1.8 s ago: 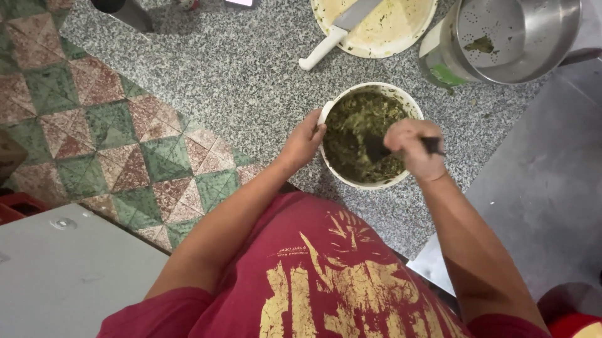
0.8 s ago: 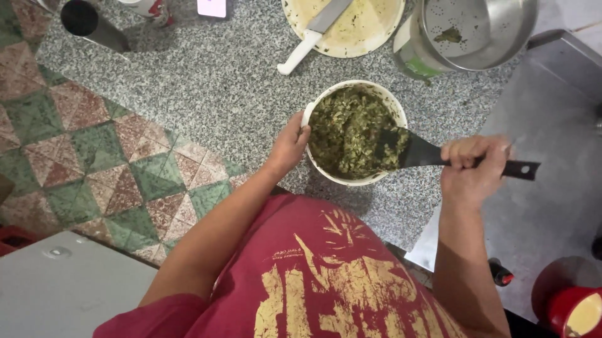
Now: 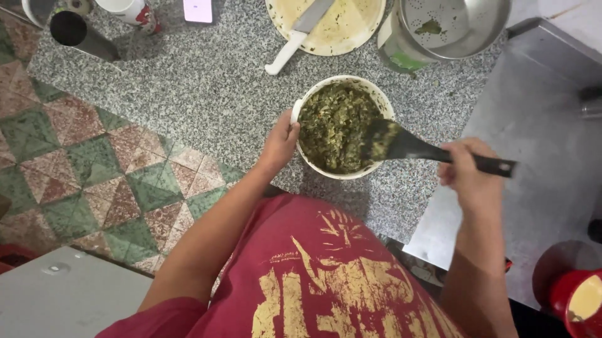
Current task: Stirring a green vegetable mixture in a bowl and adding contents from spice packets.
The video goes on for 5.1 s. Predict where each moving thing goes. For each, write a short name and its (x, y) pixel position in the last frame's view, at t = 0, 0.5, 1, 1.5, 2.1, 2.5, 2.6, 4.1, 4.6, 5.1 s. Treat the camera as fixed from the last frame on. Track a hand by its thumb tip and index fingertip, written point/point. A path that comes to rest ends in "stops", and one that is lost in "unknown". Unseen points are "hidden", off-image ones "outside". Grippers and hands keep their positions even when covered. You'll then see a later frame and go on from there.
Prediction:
black plastic spatula: (435, 154) (388, 140) (401, 152) (415, 137) (374, 87) (370, 82) (375, 85) (385, 107) (368, 91) (383, 146)
left hand: (299, 123)/(302, 117) (295, 119)/(293, 107) (294, 121)/(293, 109) (296, 123)/(295, 111) (298, 123)/(299, 112) (295, 121)/(297, 111) (295, 122)/(297, 112) (296, 122)/(295, 107) stops
right hand: (450, 145)/(443, 150) (391, 133)/(384, 139) (413, 145)/(403, 150) (406, 131)/(410, 138) (384, 63)/(380, 81) (365, 80)/(370, 82) (368, 88)/(373, 85) (384, 119)/(381, 110) (406, 122)/(389, 123) (390, 153)/(383, 152)

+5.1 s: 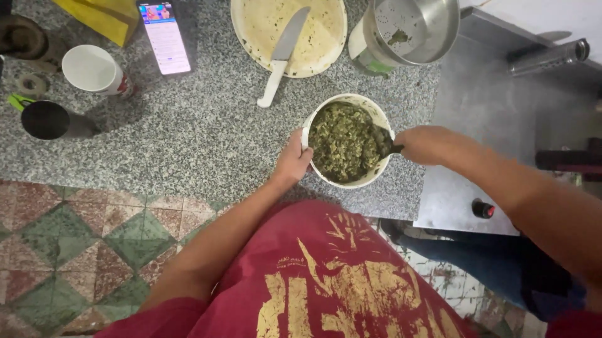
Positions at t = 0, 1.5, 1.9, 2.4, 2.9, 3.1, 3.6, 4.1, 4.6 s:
black plastic spatula: (395, 148) (371, 170) (380, 175) (392, 171) (357, 163) (392, 170) (373, 169) (396, 180) (390, 185)
right hand: (405, 154)/(395, 154) (393, 186)/(389, 176) (402, 196)/(398, 184) (415, 191)/(401, 168) (366, 184)/(355, 165) (409, 195)/(393, 177) (392, 194)/(379, 178) (421, 206)/(406, 190) (412, 200)/(399, 191)

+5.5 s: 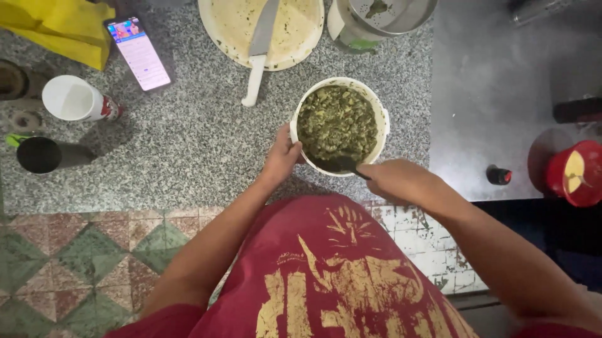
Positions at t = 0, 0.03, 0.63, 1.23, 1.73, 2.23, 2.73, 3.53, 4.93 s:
black plastic spatula: (352, 167) (354, 168) (351, 86) (388, 139) (388, 160) (379, 170) (378, 173) (382, 160) (399, 137)
left hand: (300, 140)/(293, 122) (301, 140)/(294, 122) (292, 131)/(290, 123) (292, 129)/(294, 130) (295, 131)/(295, 129) (292, 129)/(291, 127) (297, 127)/(291, 123) (297, 126)/(293, 125) (296, 132)/(293, 129)
right hand: (376, 182)/(365, 175) (380, 183)/(368, 176) (369, 99)/(387, 113) (409, 149)/(418, 154) (401, 162)/(394, 168) (390, 173)/(379, 175) (392, 181)/(382, 185) (398, 170)/(382, 167) (425, 143)/(406, 137)

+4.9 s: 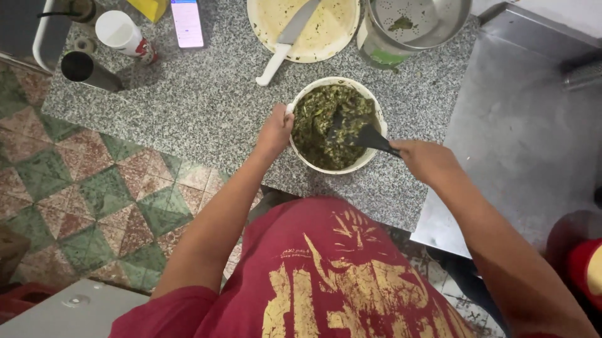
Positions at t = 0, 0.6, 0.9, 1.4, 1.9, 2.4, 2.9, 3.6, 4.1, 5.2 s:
black plastic spatula: (381, 144) (372, 136) (374, 127) (330, 122) (356, 137) (351, 147) (337, 158) (324, 163) (341, 161) (343, 153)
white bowl of green vegetable mixture: (337, 126) (336, 125) (334, 124) (332, 122) (330, 120) (329, 119) (329, 115) (336, 121) stops
right hand: (404, 156)/(389, 147) (388, 151)/(377, 144) (400, 144)/(380, 130) (360, 145)/(345, 138) (406, 146)/(385, 147) (373, 164)/(366, 166) (346, 176)/(338, 168) (326, 186)/(333, 177) (351, 183)/(353, 175) (346, 187)/(343, 165)

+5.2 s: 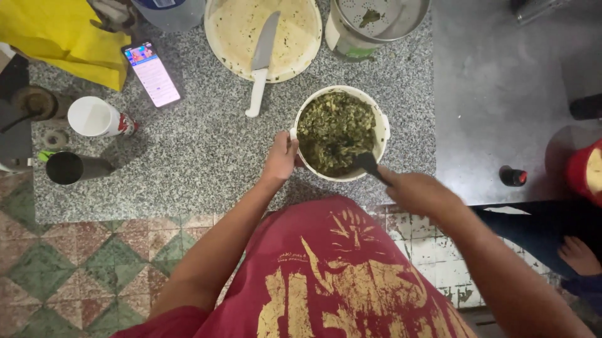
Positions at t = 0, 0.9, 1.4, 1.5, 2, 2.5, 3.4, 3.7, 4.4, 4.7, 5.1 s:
black plastic spatula: (372, 167) (353, 158) (344, 134) (351, 134) (333, 151) (394, 136) (424, 133) (414, 140) (412, 145) stops
left hand: (293, 139)/(291, 136) (292, 138)/(294, 136) (288, 138)/(294, 134) (288, 140)/(293, 136) (295, 142)/(293, 135) (297, 145)/(292, 141) (361, 158)/(352, 133) (360, 151)/(358, 146) (382, 149)/(377, 114) (351, 132)/(342, 112) (341, 156)/(364, 128)
right hand: (389, 199)/(374, 177) (371, 180)/(359, 160) (372, 161)/(360, 149) (365, 147)/(374, 156) (369, 158)/(373, 163) (444, 130)/(402, 129) (456, 150)/(440, 129) (441, 157)/(425, 137) (437, 162)/(421, 144) (441, 168)/(426, 149) (437, 170)/(424, 152)

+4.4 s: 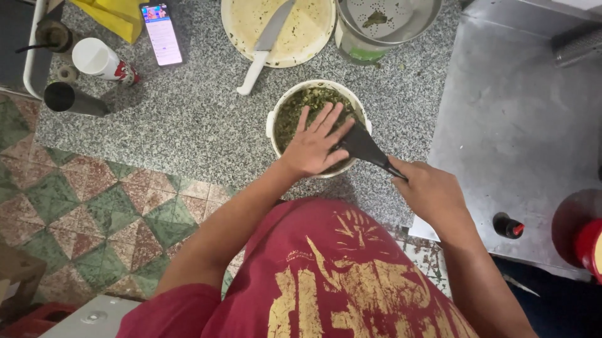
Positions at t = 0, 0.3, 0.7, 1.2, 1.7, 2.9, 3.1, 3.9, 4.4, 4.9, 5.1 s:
black plastic spatula: (376, 157) (377, 161) (377, 159) (375, 161) (370, 163) (376, 165) (381, 162) (360, 155) (382, 140) (343, 154) (357, 144)
left hand: (351, 156)/(355, 120) (327, 132)/(327, 112) (312, 154)/(337, 130) (336, 140)/(340, 115) (321, 160)/(346, 137) (317, 142)/(338, 120) (316, 139)/(317, 113) (290, 111)/(303, 118) (275, 127)/(275, 105) (269, 127)/(270, 106) (268, 126)/(268, 105)
right hand: (396, 180)/(387, 158) (400, 187)/(391, 165) (395, 188)/(390, 168) (396, 187)/(386, 167) (389, 181)/(375, 173) (389, 195)/(375, 190) (399, 200)/(387, 189) (388, 175)/(379, 161) (430, 172)/(407, 151) (371, 167)/(357, 165) (389, 162)/(378, 163)

